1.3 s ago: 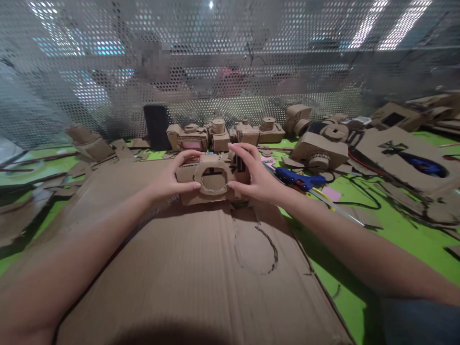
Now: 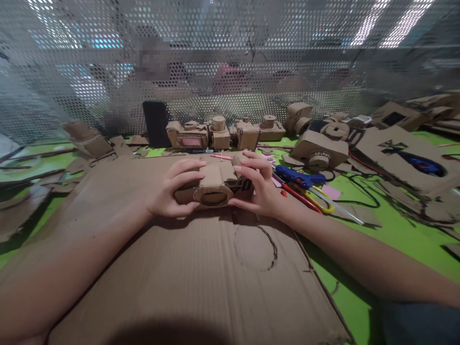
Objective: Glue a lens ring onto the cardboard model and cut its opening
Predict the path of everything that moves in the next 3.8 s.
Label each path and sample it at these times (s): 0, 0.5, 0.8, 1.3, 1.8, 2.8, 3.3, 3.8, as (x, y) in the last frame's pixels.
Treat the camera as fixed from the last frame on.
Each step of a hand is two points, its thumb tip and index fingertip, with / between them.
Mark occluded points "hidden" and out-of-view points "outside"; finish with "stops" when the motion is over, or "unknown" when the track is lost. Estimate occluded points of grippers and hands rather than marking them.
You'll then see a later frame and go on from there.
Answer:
cardboard lens ring with tab: (213, 196) (211, 169) (211, 169) (212, 170) (212, 171) (212, 173) (213, 182) (215, 197)
blue hot glue gun: (300, 177) (300, 177) (300, 177) (300, 177) (300, 177) (295, 173) (315, 149) (318, 174)
left hand: (199, 205)/(207, 179) (202, 175)/(204, 151) (202, 174)/(203, 151) (203, 180)/(203, 152) (205, 180)/(204, 152) (204, 181)/(203, 152) (204, 191)/(207, 162) (212, 190)/(210, 177)
right hand: (228, 204)/(233, 171) (224, 176)/(227, 138) (223, 175)/(227, 138) (224, 176)/(227, 140) (224, 176)/(226, 141) (309, 178)/(289, 169) (299, 170)/(298, 161) (286, 195)/(279, 188)

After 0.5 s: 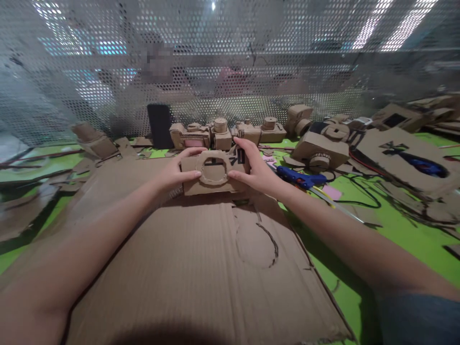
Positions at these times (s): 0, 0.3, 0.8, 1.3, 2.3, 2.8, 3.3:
cardboard camera body: (214, 174) (214, 174) (214, 175) (215, 176) (215, 175) (216, 179) (220, 184)
cardboard lens ring with tab: (213, 170) (213, 169) (214, 170) (214, 171) (214, 173) (215, 181) (217, 196)
blue hot glue gun: (301, 177) (301, 177) (301, 177) (301, 177) (296, 174) (314, 150) (317, 173)
left hand: (205, 174)/(206, 152) (205, 174)/(206, 152) (206, 179)/(205, 153) (207, 179)/(206, 153) (206, 181)/(205, 153) (206, 190)/(209, 162) (214, 189)/(212, 177)
right hand: (225, 176)/(229, 139) (225, 175)/(229, 140) (226, 176)/(228, 141) (225, 176)/(228, 142) (310, 179)/(290, 170) (299, 170)/(298, 162) (287, 194)/(280, 188)

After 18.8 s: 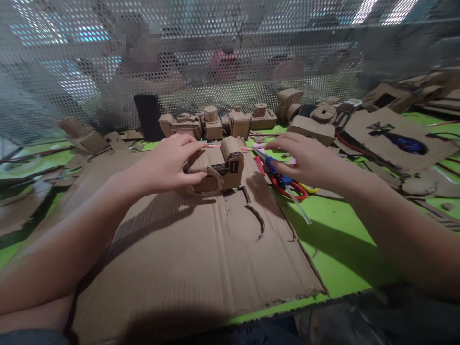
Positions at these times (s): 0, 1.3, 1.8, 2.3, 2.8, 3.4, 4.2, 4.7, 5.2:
cardboard camera body: (211, 169) (207, 169) (208, 167) (208, 167) (207, 162) stops
cardboard lens ring with tab: (205, 181) (204, 166) (204, 165) (205, 165) (204, 159) (203, 156) (204, 158) stops
left hand: (206, 173)/(208, 150) (195, 171)/(195, 143) (197, 169)/(197, 143) (198, 174)/(198, 144) (197, 167)/(196, 140) (196, 163)/(196, 139) (196, 165)/(196, 139) stops
right hand: (271, 163)/(261, 152) (205, 156)/(201, 148) (205, 156)/(196, 146) (208, 158)/(196, 149) (221, 168)/(205, 139) (215, 152)/(202, 138) (199, 109)/(186, 109) (198, 145)/(190, 143) (201, 148)/(191, 145)

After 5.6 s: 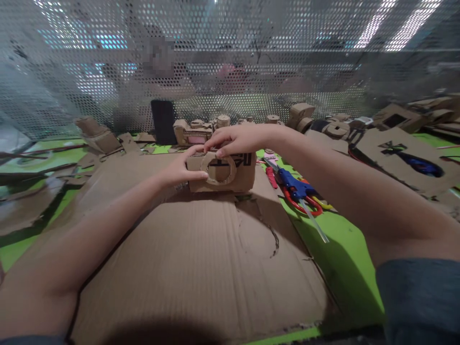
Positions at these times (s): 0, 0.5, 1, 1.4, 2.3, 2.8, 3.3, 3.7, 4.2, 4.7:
cardboard lens ring with tab: (219, 169) (218, 167) (217, 165) (218, 164) (219, 190) stops
blue hot glue gun: (294, 185) (294, 185) (294, 185) (294, 185) (294, 185) (294, 185) (293, 185) (294, 185) (313, 174) (314, 197)
left hand: (211, 176)/(210, 149) (211, 173)/(210, 147) (209, 172)/(207, 149) (209, 171)/(206, 147) (207, 196)/(211, 169) (218, 177)/(216, 168) (216, 178)/(221, 165) (208, 172)/(217, 164) (208, 186)/(219, 164) (215, 185)/(217, 165)
right hand: (218, 156)/(200, 155) (217, 148)/(204, 154) (216, 145)/(202, 145) (217, 153)/(200, 149) (240, 185)/(228, 155) (265, 177)/(253, 153) (313, 195)/(297, 183) (304, 191)/(295, 177) (308, 184)/(304, 169) (292, 211)/(292, 213)

